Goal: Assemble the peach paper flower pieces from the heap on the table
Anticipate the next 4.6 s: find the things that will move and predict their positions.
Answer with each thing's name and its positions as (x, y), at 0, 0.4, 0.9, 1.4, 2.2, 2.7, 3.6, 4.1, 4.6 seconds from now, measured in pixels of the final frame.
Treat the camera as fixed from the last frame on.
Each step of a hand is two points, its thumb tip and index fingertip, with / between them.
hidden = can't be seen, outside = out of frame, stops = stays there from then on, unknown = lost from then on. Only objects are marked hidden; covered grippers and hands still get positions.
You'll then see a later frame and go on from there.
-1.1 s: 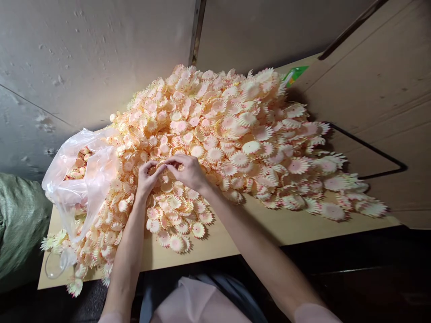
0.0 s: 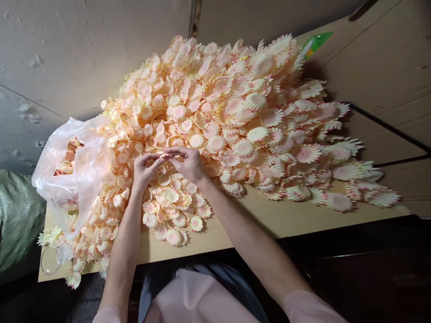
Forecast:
left hand: (165, 159)/(162, 157) (164, 158)/(163, 159) (163, 159)/(159, 154) (163, 159)/(160, 157) (163, 162)/(162, 163) stops
right hand: (166, 157)/(164, 152) (166, 155)/(166, 148) (165, 156)/(168, 150) (165, 161)/(163, 160) (167, 161)/(165, 162) (167, 163)/(165, 164) (167, 162)/(166, 164) (168, 157)/(167, 160) (168, 158)/(167, 160)

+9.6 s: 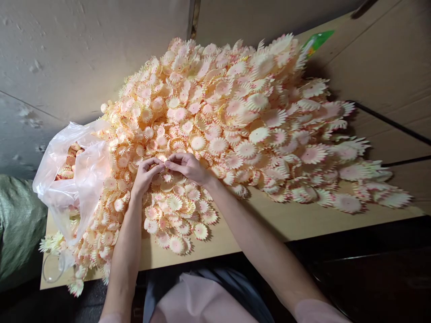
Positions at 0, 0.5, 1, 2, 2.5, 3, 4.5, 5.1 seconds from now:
right hand: (166, 165)/(166, 168) (166, 165)/(165, 168) (165, 165)/(166, 169) (165, 165)/(165, 169) (165, 165)/(165, 168) (167, 164)/(165, 167) (167, 162)/(168, 157) (166, 161)/(171, 158)

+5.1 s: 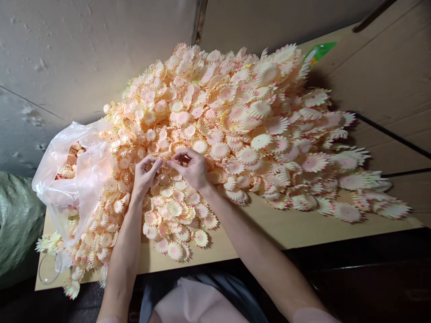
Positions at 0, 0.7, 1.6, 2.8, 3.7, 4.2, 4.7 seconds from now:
peach paper flower piece: (165, 162) (164, 164) (166, 164) (185, 161) (166, 163) (165, 165) (164, 167)
left hand: (162, 161)/(163, 165) (163, 164)/(162, 169) (164, 164)/(164, 169) (144, 156)/(147, 161) (166, 166)/(164, 167) (163, 163)/(161, 168) (163, 166)/(160, 171)
right hand: (168, 164)/(172, 161) (167, 168)/(166, 169) (169, 167)/(169, 166) (189, 158)/(188, 162) (167, 165)/(172, 161) (165, 168)/(170, 164) (166, 168)/(167, 166)

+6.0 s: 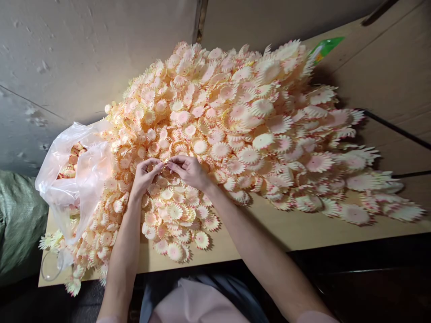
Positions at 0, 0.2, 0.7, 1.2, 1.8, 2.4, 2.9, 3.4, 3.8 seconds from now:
left hand: (164, 165)/(163, 167) (163, 165)/(163, 167) (163, 165)/(162, 168) (167, 167)/(164, 169) (162, 166)/(161, 169) (158, 164)/(158, 167) (159, 163)/(159, 162) (162, 163)/(157, 159) (159, 163)/(164, 152)
right hand: (167, 167)/(165, 167) (167, 166)/(165, 167) (167, 164)/(165, 167) (168, 164)/(167, 166) (169, 163)/(166, 166) (175, 156)/(173, 160) (178, 156)/(175, 151) (172, 161)/(178, 148) (176, 156)/(180, 150)

